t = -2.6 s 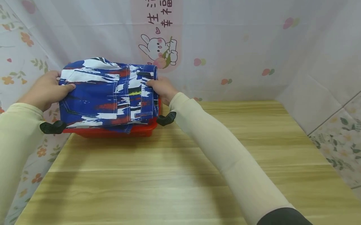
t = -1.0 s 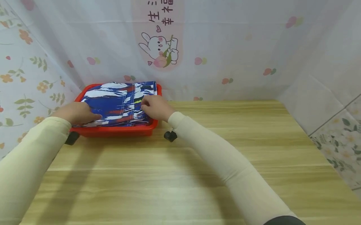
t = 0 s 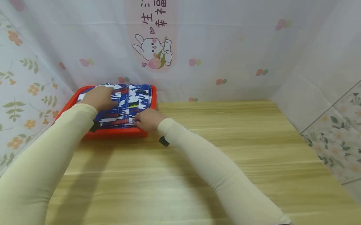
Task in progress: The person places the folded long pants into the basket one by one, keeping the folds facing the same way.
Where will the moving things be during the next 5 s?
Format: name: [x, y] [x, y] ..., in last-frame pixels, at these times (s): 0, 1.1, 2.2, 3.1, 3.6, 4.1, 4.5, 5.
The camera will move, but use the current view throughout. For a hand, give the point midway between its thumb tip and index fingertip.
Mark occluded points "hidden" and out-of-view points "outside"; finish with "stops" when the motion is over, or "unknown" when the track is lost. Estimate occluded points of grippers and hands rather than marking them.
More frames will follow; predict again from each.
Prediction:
right hand: [136, 124] [153, 110] stops

